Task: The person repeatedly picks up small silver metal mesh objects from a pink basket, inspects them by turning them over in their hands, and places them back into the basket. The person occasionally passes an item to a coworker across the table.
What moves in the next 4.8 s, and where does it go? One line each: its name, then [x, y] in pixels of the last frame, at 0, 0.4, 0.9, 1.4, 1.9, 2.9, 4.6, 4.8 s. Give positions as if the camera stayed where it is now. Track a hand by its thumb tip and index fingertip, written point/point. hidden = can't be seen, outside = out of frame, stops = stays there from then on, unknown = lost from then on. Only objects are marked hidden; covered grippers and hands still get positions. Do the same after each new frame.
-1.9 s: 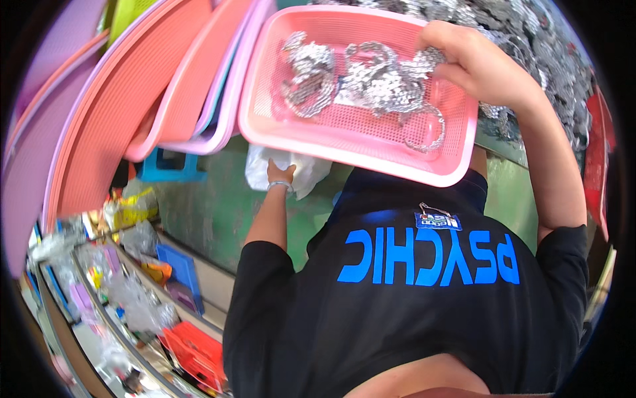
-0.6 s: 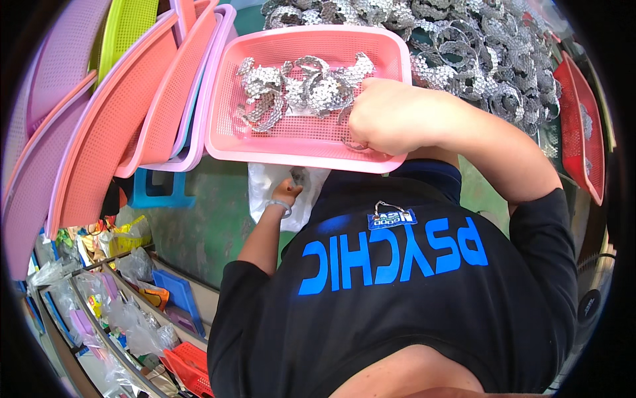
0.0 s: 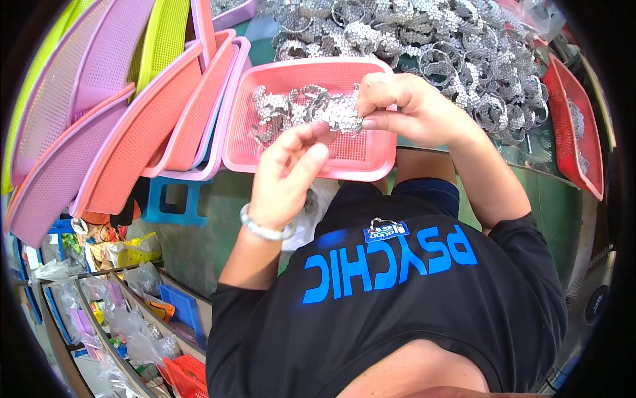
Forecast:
silver mesh cuff bracelet: [343, 112] [341, 94] [340, 89] [339, 89] [339, 89] [341, 81] [341, 95] [341, 95]
left hand: [317, 146]/[325, 128] [348, 114]/[352, 99] [344, 107]/[346, 91] [321, 97]/[333, 79] [314, 98]/[331, 82] [320, 105]/[330, 81] [305, 96]/[326, 83] [306, 96]/[329, 84]
right hand: [369, 125]/[366, 117] [376, 113]/[365, 80] [366, 111]/[355, 62] [364, 106]/[355, 59] [361, 106]/[353, 53] [362, 104]/[360, 46] [370, 110]/[365, 58] [369, 112]/[366, 59]

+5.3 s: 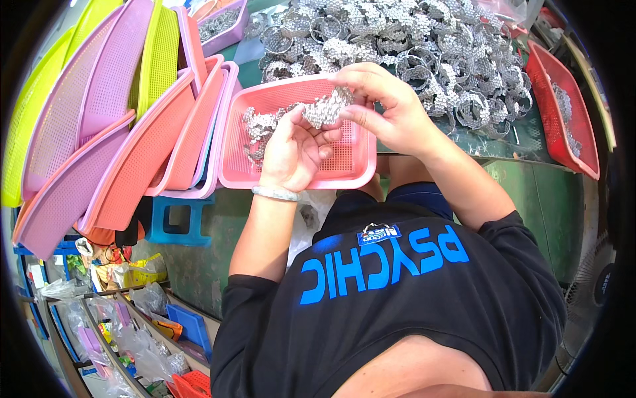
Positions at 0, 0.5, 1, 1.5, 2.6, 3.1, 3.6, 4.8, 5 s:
silver mesh cuff bracelet: [327, 107] [340, 94] [340, 93] [459, 52] hidden hidden hidden hidden hidden
silver mesh cuff bracelet: hidden hidden hidden hidden [322, 119] [316, 95] [323, 81] [329, 93] [324, 73]
left hand: [295, 104]/[326, 108] [303, 103]/[331, 128] [302, 98]/[328, 126] [300, 110]/[323, 128] [300, 146]/[292, 135] [294, 133]/[278, 102] [296, 130]/[279, 103] [315, 122]/[308, 101] [314, 119]/[305, 100]
right hand: [348, 110]/[335, 79] [360, 73]/[353, 85] [372, 74]/[358, 83] [472, 53]/[466, 49] [348, 121]/[319, 104] [325, 99]/[311, 86] [327, 71]/[313, 55] [330, 83]/[331, 76] [325, 63]/[331, 66]

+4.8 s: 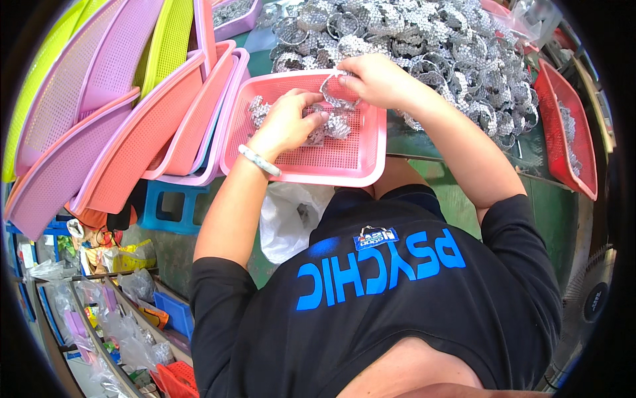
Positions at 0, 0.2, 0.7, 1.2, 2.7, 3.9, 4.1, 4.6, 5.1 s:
silver mesh cuff bracelet: [340, 90] [337, 69] [339, 84] [339, 108] [337, 104] [328, 117] [329, 116] [335, 107] [340, 101]
left hand: [323, 117]/[317, 96] [323, 114]/[315, 94] [311, 96]/[318, 83] [320, 90]/[333, 82] [297, 93]/[326, 95] [311, 87]/[341, 92] [311, 88]/[339, 92] [306, 89]/[333, 90] [300, 94]/[326, 89]
right hand: [343, 79]/[343, 72] [339, 58]/[344, 63] [345, 67]/[335, 71] [359, 81]/[347, 82] [365, 110]/[357, 84] [350, 137]/[351, 115] [353, 135]/[354, 114] [361, 117]/[360, 96] [359, 111]/[363, 83]

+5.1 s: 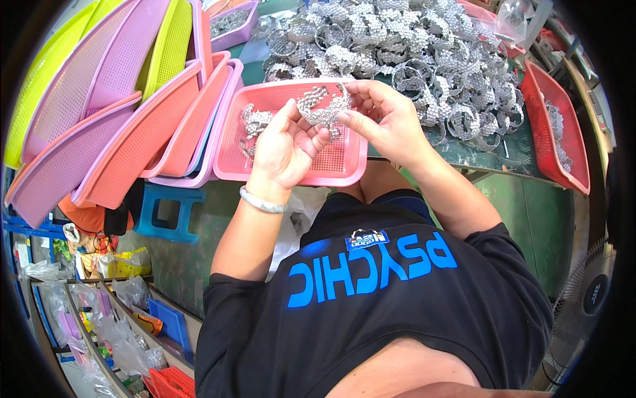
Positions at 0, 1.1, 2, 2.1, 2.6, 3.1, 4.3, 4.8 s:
silver mesh cuff bracelet: [324, 106] [320, 107] [323, 104] [325, 104] [330, 104] [341, 103] [327, 99] [323, 103]
left hand: [288, 100]/[312, 96] [304, 112]/[294, 99] [331, 128]/[302, 104] [332, 129]/[303, 104] [334, 132]/[316, 104] [332, 131]/[308, 95] [343, 120]/[302, 94] [341, 120]/[296, 96]
right hand: [341, 115]/[345, 89] [350, 109]/[341, 92] [335, 128]/[337, 81] [336, 130]/[336, 79] [339, 129]/[337, 71] [351, 111]/[341, 69] [363, 89]/[338, 84] [356, 90]/[339, 89]

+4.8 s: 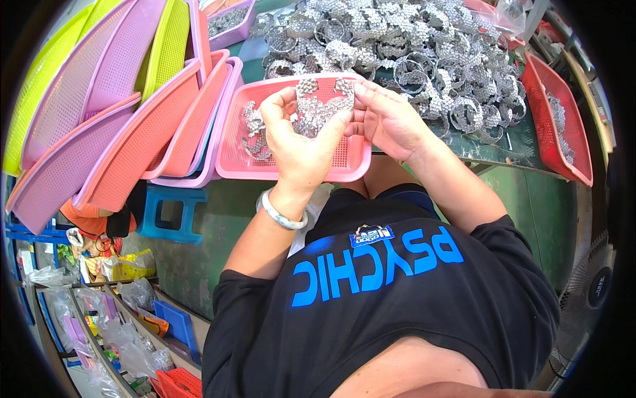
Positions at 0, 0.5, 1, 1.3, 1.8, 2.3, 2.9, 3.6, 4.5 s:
silver mesh cuff bracelet: [325, 99] [323, 99] [321, 105] [324, 107] [326, 112] [324, 112] [270, 228] hidden hidden
silver mesh cuff bracelet: hidden hidden hidden hidden hidden hidden hidden [298, 119] [310, 127]
tangled silver mesh bracelets: hidden hidden hidden hidden hidden hidden [271, 132] [271, 132] [294, 136]
left hand: [344, 115]/[298, 92] [344, 118]/[296, 92] [337, 120]/[303, 98] [335, 121]/[313, 106] [330, 122]/[327, 130] [326, 125]/[326, 127] [274, 228]/[262, 225] [285, 232]/[290, 222] [282, 135]/[288, 125]
right hand: [358, 84]/[341, 84] [352, 85]/[338, 83] [350, 95]/[338, 81] [350, 102]/[339, 78] [349, 106]/[339, 65] [344, 107]/[330, 64] [372, 108]/[356, 85] [326, 133]/[301, 118] [342, 132]/[313, 108]

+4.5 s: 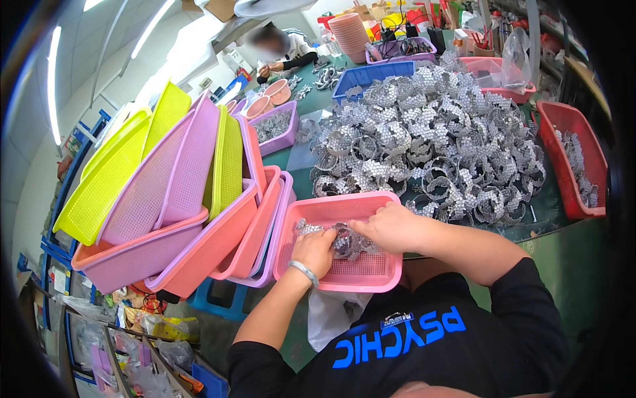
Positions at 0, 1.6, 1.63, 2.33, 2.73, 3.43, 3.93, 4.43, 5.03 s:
silver mesh cuff bracelet: [353, 239] [366, 216] [366, 216] [348, 206] [357, 208] [352, 207] [351, 210] [354, 192] [354, 207]
tangled silver mesh bracelets: [340, 245] [351, 233] [351, 233] [345, 221] [342, 222] [342, 232] [349, 232] [353, 235] [364, 240]
left hand: [330, 245]/[335, 236] [357, 233]/[352, 211] [360, 235]/[353, 211] [366, 236]/[327, 201] [360, 229]/[333, 207] [349, 252]/[333, 215] [351, 244]/[333, 220] [342, 237]/[332, 218] [335, 220]/[335, 201]
right hand: [380, 242]/[355, 222] [357, 205]/[335, 188] [357, 205]/[333, 187] [342, 186]/[329, 171] [352, 197]/[347, 175] [368, 205]/[354, 183] [368, 208]/[352, 187] [373, 198]/[356, 181] [383, 204]/[361, 179]

